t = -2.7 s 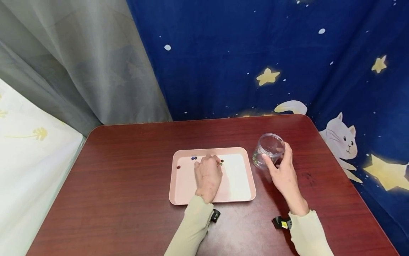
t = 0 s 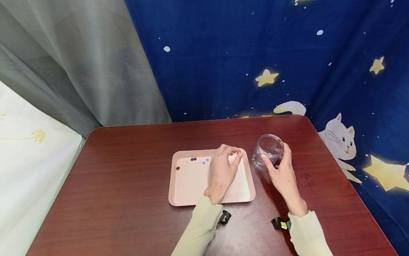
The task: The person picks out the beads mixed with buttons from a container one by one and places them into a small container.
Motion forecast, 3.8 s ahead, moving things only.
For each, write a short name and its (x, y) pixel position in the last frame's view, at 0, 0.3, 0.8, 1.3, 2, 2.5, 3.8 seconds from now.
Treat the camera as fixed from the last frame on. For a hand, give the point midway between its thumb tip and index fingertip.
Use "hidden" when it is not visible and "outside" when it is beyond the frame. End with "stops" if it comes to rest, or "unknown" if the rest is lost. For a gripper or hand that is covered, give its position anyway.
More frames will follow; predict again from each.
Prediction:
small pink bead: (241, 152) (243, 152) (250, 152) (254, 151) (258, 150) (262, 148) hidden
left hand: (238, 152) (240, 153) (247, 153) (250, 152) (255, 151) (259, 148) (266, 148)

